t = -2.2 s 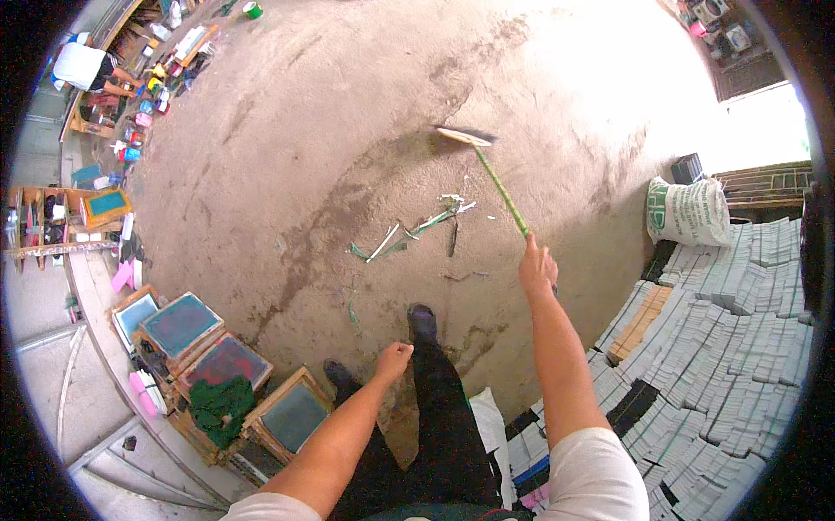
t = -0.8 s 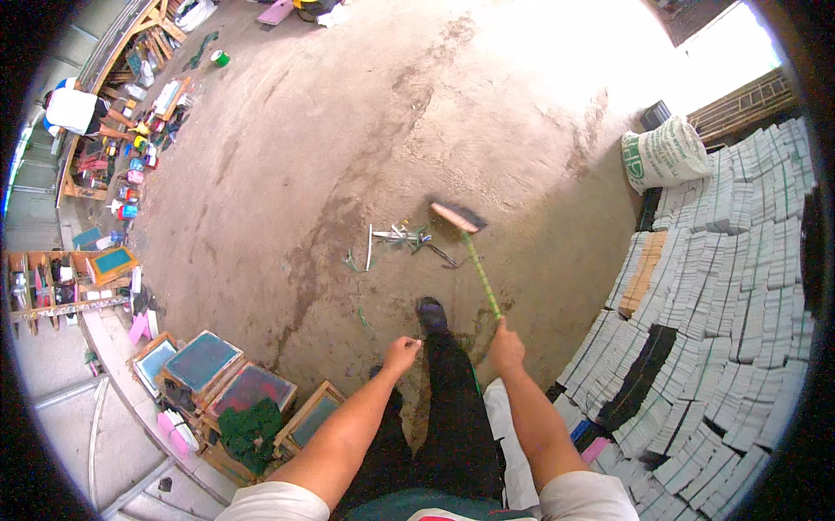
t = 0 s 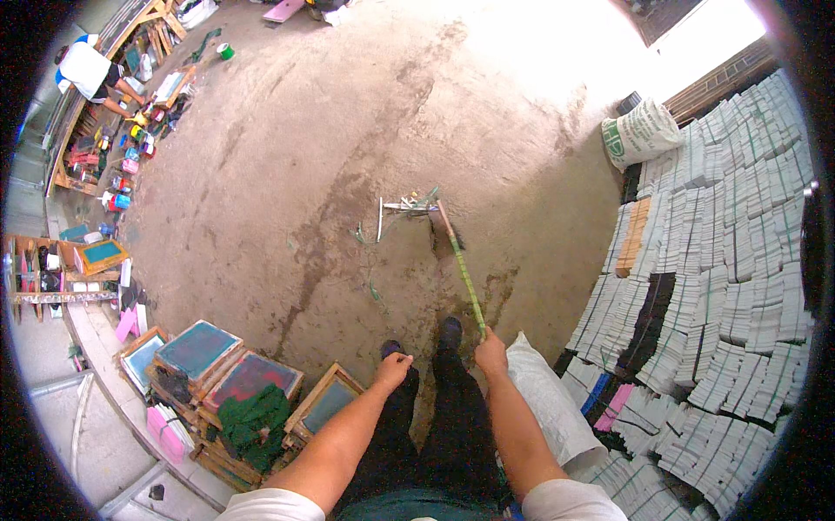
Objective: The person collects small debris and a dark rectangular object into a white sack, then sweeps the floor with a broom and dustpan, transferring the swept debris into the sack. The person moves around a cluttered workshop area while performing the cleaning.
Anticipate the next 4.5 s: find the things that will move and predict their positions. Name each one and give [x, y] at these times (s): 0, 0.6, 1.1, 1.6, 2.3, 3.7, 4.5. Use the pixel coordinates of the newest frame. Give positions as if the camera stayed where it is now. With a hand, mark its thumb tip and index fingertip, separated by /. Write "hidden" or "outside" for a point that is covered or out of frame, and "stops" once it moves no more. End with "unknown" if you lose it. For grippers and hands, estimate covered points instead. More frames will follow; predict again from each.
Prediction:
broom with green handle: [467, 283] [443, 272] [435, 286] [454, 346] [416, 348] [395, 264] [399, 264]
left hand: [411, 357]/[405, 360] [417, 351]/[410, 354] [421, 359]/[423, 365] [473, 360]/[480, 362] [484, 352]/[491, 352] [393, 340]/[386, 343] [413, 329]/[415, 332]
right hand: [482, 341]/[489, 327] [462, 329]/[470, 316] [511, 305]/[509, 297] [484, 320]/[477, 322] [462, 317]/[450, 317] [448, 227]/[441, 220] [454, 228]/[448, 225]

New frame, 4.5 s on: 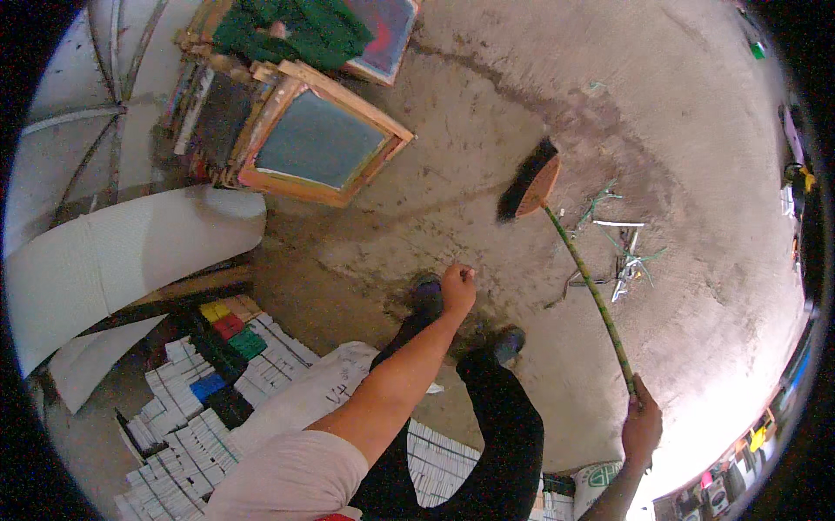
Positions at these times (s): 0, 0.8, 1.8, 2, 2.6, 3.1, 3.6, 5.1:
broom with green handle: [590, 284] [592, 315] [678, 434] [662, 432] [612, 443] [569, 397] [611, 360] [560, 272]
left hand: [469, 268]/[463, 270] [369, 341]/[366, 344] [742, 429]/[735, 424] [701, 390]/[694, 380] [606, 294]/[595, 292] [494, 367]/[485, 377] [519, 368]/[507, 370] [244, 131]/[255, 114]
right hand: [636, 397]/[637, 380] [629, 417]/[632, 394] [622, 505]/[632, 491] [600, 507]/[611, 494] outside/[570, 510] [569, 454]/[579, 435] [604, 441]/[612, 425] [553, 384]/[569, 376]

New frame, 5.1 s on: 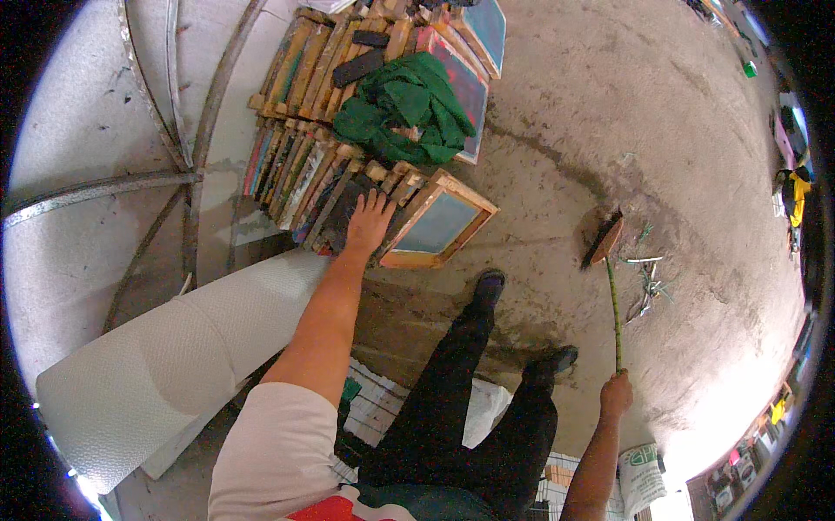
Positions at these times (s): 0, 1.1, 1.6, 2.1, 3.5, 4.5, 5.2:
broom with green handle: [614, 310] [621, 350] [669, 339] [669, 313] [640, 275] [654, 349] [628, 376]
dark rectangular board: [350, 212] [543, 252] [616, 272] [614, 297] [655, 222] [656, 273] [672, 309]
left hand: [381, 218]/[390, 203] [493, 220]/[484, 203] [578, 241]/[564, 233] [578, 271]/[569, 262] [607, 201]/[589, 196] [611, 242]/[599, 238] [640, 268]/[632, 257]
right hand: [615, 376]/[623, 371] [609, 422]/[612, 422] [645, 404]/[658, 387] [664, 344]/[669, 332] [622, 336]/[629, 318] [642, 390]/[645, 380] [602, 396]/[611, 390]

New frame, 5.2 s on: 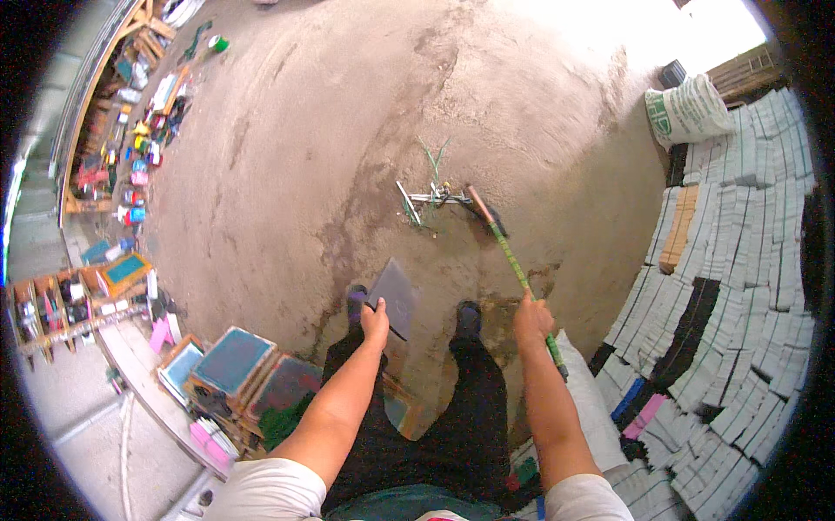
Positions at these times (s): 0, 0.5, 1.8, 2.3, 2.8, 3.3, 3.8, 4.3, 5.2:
broom with green handle: [515, 266] [480, 211] [481, 244] [478, 236] [477, 241] [448, 246] [425, 266] [425, 279] [445, 439]
dark rectangular board: [393, 297] [365, 256] [384, 238] [386, 252] [392, 246] [392, 243] [393, 246] [396, 243] [464, 290]
pile of white and green scraps: [432, 199] [432, 199] [432, 199] [432, 199] [432, 199] [432, 199] [397, 224] [402, 228] [481, 290]
left hand: [380, 298]/[375, 301] [354, 250]/[351, 256] [372, 237]/[368, 240] [367, 248]/[363, 252] [381, 242]/[375, 246] [380, 241]/[375, 245] [384, 237]/[385, 238] [389, 233]/[394, 234] [461, 272]/[470, 277]
right hand: [529, 309]/[528, 289] [493, 266]/[495, 240] [483, 318]/[489, 284] [489, 301]/[492, 268] [483, 295]/[485, 264] [460, 309]/[462, 278] [438, 328]/[437, 294] [427, 343]/[434, 315] [385, 514]/[415, 498]

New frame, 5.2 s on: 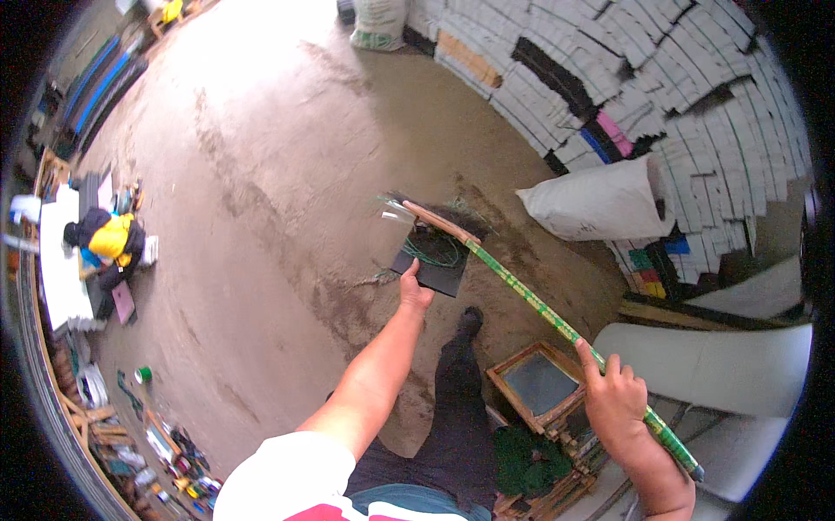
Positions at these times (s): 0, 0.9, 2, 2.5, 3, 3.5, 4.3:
broom with green handle: [532, 300] [721, 286] [714, 230] [706, 232] [726, 240] [722, 248] [714, 246]
dark rectangular board: [432, 259] [630, 216] [623, 197] [625, 197] [633, 189] [639, 176] [638, 199]
pile of white and green scraps: [432, 242] [640, 206] [635, 192] [636, 197] hidden hidden hidden
left hand: [416, 256]/[424, 251] [625, 208]/[625, 207] [620, 184]/[612, 179] [625, 189]/[617, 178] [634, 183]/[623, 175] [637, 178]/[627, 174] [639, 205]/[635, 194]
right hand: [597, 376]/[584, 341] [732, 365]/[737, 332] [736, 273]/[730, 255] [714, 252]/[709, 241] [738, 263]/[735, 253] [737, 274]/[735, 267] [731, 280]/[728, 273]

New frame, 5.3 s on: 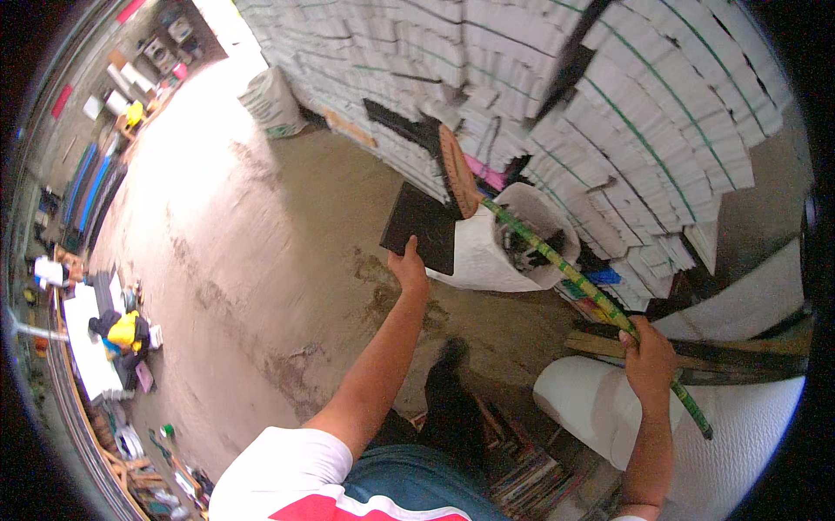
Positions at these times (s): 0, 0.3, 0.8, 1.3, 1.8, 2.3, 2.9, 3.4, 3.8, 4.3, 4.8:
broom with green handle: [555, 258] [433, 285] [315, 340] [275, 343] [290, 339] [294, 340] [322, 333] [335, 342] [339, 368] [351, 365] [315, 380]
dark rectangular board: [420, 228] [332, 292] [298, 383] [310, 393] [304, 397] [302, 400] [291, 402] [306, 396] [313, 391] [304, 393] [276, 396]
left hand: [411, 237]/[403, 235] [326, 302]/[322, 302] [297, 392]/[299, 393] [312, 402]/[315, 406] [306, 407]/[309, 410] [303, 411]/[305, 413] [289, 413]/[291, 414] [301, 405]/[303, 407] [307, 399]/[307, 399] [298, 400]/[298, 399] [273, 410]/[271, 404]
right hand: [625, 335]/[634, 321] [502, 344]/[517, 327] [360, 348]/[354, 336] [292, 339]/[284, 336] [302, 331]/[300, 328] [313, 337]/[307, 332] [342, 352]/[339, 339] [357, 374]/[357, 358] [361, 397]/[363, 381] [358, 399]/[365, 387] [329, 417]/[332, 404]

